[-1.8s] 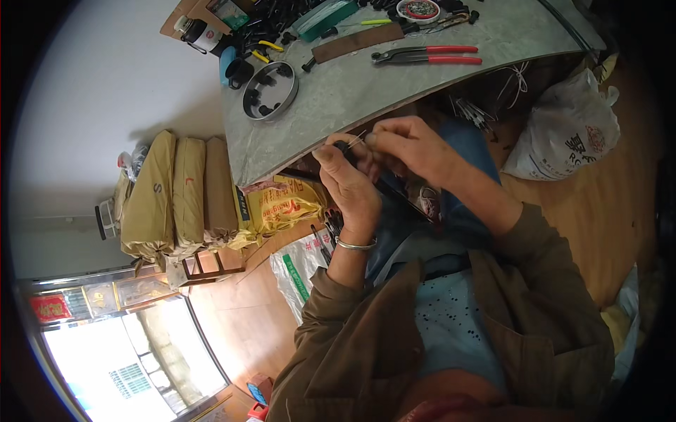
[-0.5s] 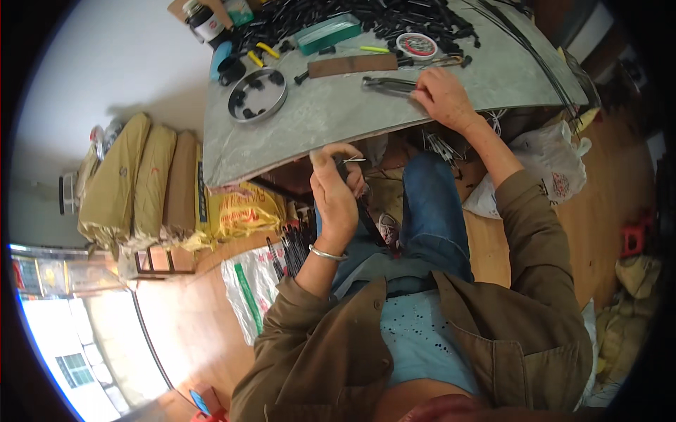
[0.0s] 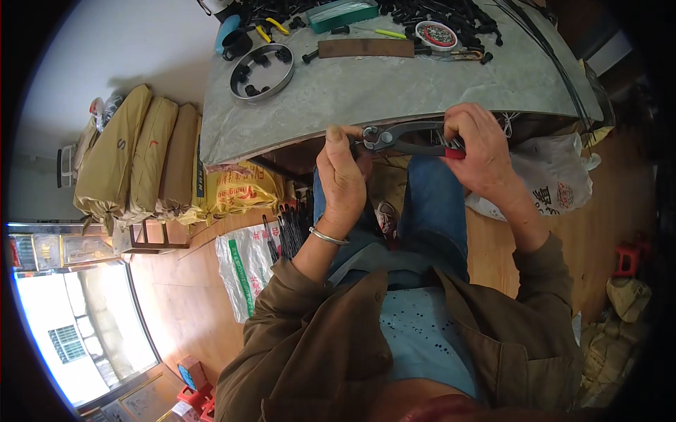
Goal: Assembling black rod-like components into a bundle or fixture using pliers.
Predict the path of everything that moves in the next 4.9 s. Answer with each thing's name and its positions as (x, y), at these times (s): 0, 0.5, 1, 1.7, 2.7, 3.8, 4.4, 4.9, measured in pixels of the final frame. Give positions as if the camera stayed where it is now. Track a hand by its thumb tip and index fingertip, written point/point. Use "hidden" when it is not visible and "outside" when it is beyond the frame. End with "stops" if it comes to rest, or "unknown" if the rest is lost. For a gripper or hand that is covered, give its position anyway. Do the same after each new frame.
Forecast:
red-handled pliers: (414, 138) (405, 155) (402, 177) (377, 178) (392, 215) (441, 26) (443, 14) (444, 37)
black rod bundle with hub: (369, 211) (362, 216) (352, 217) (338, 220) (352, 218) (356, 199) (357, 197) (361, 203)
left hand: (328, 126)/(366, 138) (329, 128)/(361, 142) (304, 128)/(352, 148) (300, 149)/(334, 159) (323, 147)/(362, 175) (316, 136)/(350, 160) (318, 136)/(352, 160) (329, 148)/(361, 150)
right hand: (447, 147)/(458, 132) (436, 173)/(444, 155) (432, 190)/(423, 186) (417, 203)/(413, 184) (393, 224)/(393, 237) (441, 32)/(447, 31) (444, 23)/(451, 29) (428, 35)/(427, 46)

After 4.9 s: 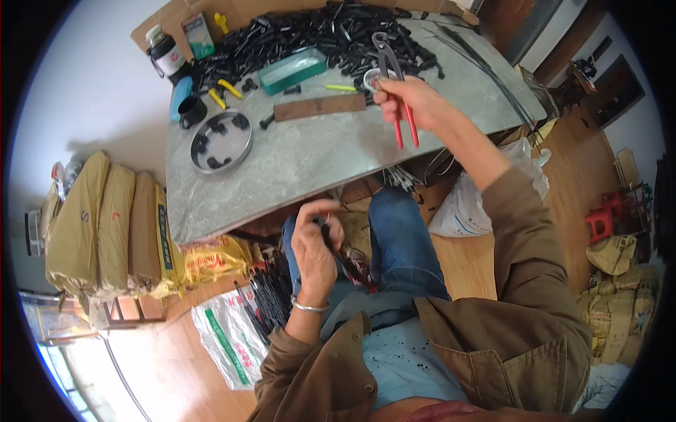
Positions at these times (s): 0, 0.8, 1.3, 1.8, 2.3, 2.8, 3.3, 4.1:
red-handled pliers: (395, 84) (333, 183) (328, 197) (329, 204) (334, 200) (333, 201) (332, 217) (331, 243)
black rod bundle with hub: (343, 262) (343, 262) (328, 275) (331, 278) (330, 278) stops
left hand: (305, 215)/(333, 211) (325, 233)/(319, 199) (291, 233)/(296, 198) (297, 230)/(302, 200) (293, 233)/(301, 203) (294, 234)/(303, 200) (295, 232)/(302, 200) (285, 236)/(305, 210)
right hand: (378, 83)/(379, 95) (325, 195)/(332, 193) (313, 216)/(311, 224) (315, 218)/(316, 218) (312, 218)/(316, 222) (314, 218)/(314, 224) unknown

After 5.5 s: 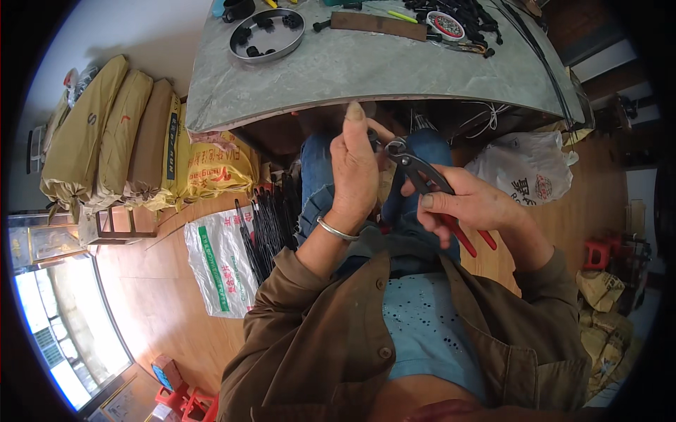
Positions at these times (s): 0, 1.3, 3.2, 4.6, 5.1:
red-handled pliers: (435, 190) (426, 167) (429, 63) (446, 63) (446, 63)
black rod bundle with hub: (378, 195) (386, 204) (37, 205) hidden hidden
bundle of black umbrella ribs: (539, 57) (539, 57) (539, 57) (551, 61) (567, 77)
left hand: (350, 104)/(386, 142) (361, 118)/(394, 146) (27, 162)/(45, 135) (273, 163)/(274, 163) (305, 178)/(300, 171)
right hand: (422, 201)/(410, 196) (425, 179)/(425, 168) (402, 74)/(423, 63) (546, 113)/(551, 120) (553, 116)/(552, 122)

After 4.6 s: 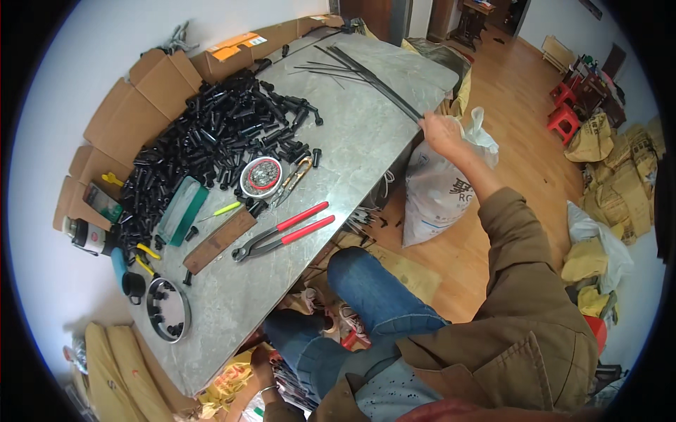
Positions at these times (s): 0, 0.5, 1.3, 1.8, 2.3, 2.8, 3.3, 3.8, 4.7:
bundle of black umbrella ribs: (375, 82) (389, 85) (382, 109) (373, 139) (57, 175) (97, 271) (149, 161) (151, 163) outside
single black umbrella rib: (315, 40) (315, 40) (315, 40) (315, 40) (315, 40) hidden hidden hidden (384, 107)
left hand: (261, 350)/(262, 347) (286, 359)/(280, 354) (298, 358)/(290, 350) (373, 223)/(381, 215) (133, 131)/(190, 116) (87, 178)/(120, 151) (137, 121)/(152, 103) (117, 143)/(116, 131) (118, 359)/(125, 312)
right hand: (419, 124)/(429, 123) (426, 122)/(431, 125) (410, 114)/(413, 115) (400, 269)/(391, 266) (229, 242)/(235, 236) (249, 304)/(248, 303) (315, 141)/(311, 139) (297, 59)/(299, 49) (367, 131)/(366, 128)

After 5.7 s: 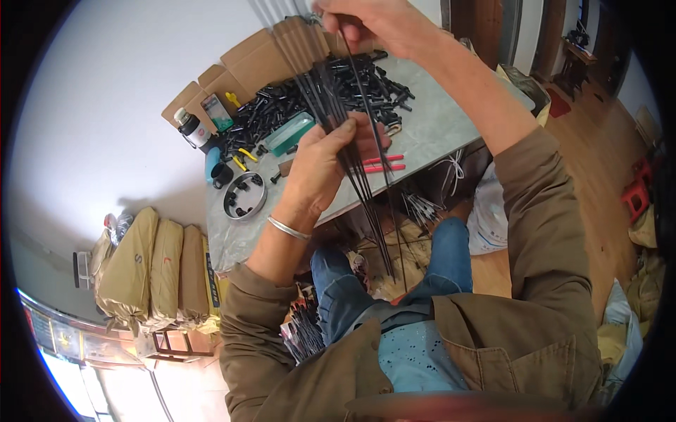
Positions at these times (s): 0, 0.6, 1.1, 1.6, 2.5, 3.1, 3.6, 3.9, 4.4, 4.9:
red-handled pliers: (370, 165) (370, 165) (370, 165) (358, 166) (335, 153) stops
bundle of black umbrella ribs: (340, 137) (319, 148) (309, 144) (280, 149) (306, 175) (302, 163) (301, 175) (299, 168) (298, 174) (305, 181)
single black umbrella rib: (367, 105) (334, 119) (324, 152) hidden hidden hidden hidden hidden hidden hidden
thin silver wire: hidden hidden hidden hidden hidden hidden hidden hidden (272, 100) (308, 144)
left hand: (345, 119)/(358, 118) (322, 119)/(338, 126) (315, 122)/(321, 132) (265, 113)/(280, 110) (321, 189)/(331, 181) (297, 197)/(303, 189) (305, 158)/(312, 152) (310, 155)/(317, 151) (301, 154)/(309, 150) (299, 151)/(309, 148)
right hand: outside/(318, 1) (293, 34)/(296, 46) (282, 51)/(284, 66) (367, 173)/(361, 161) (306, 146)/(290, 133) (290, 157)/(282, 162) (305, 151)/(299, 155) (288, 133)/(290, 132) (288, 103)/(286, 105) (327, 143)/(318, 138)

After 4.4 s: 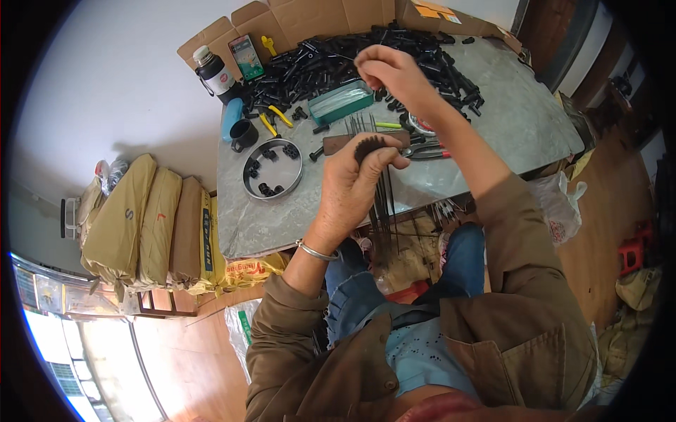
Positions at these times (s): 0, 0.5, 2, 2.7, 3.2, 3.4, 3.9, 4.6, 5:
bundle of black umbrella ribs: (377, 174) (385, 186) (385, 194) (386, 197) (392, 191) (391, 190) (388, 183) (385, 204) hidden
thin silver wire: (344, 58) (402, 140) (398, 147) (384, 153) (373, 151) (381, 137) (393, 118) (448, 194) hidden
left hand: (390, 149)/(397, 145) (389, 145)/(398, 143) (403, 189)/(405, 145) (405, 193)/(394, 160) (408, 205)/(402, 172) (399, 215)/(395, 168) (402, 219)/(380, 169) (409, 243)/(389, 191) unknown
right hand: (365, 68)/(360, 70) (426, 146)/(419, 138) (410, 153)/(411, 143) (397, 166)/(399, 147) (378, 157)/(380, 145) (378, 150)/(380, 140) (406, 84)/(389, 90) (342, 94)/(344, 90) (374, 110)/(370, 106)

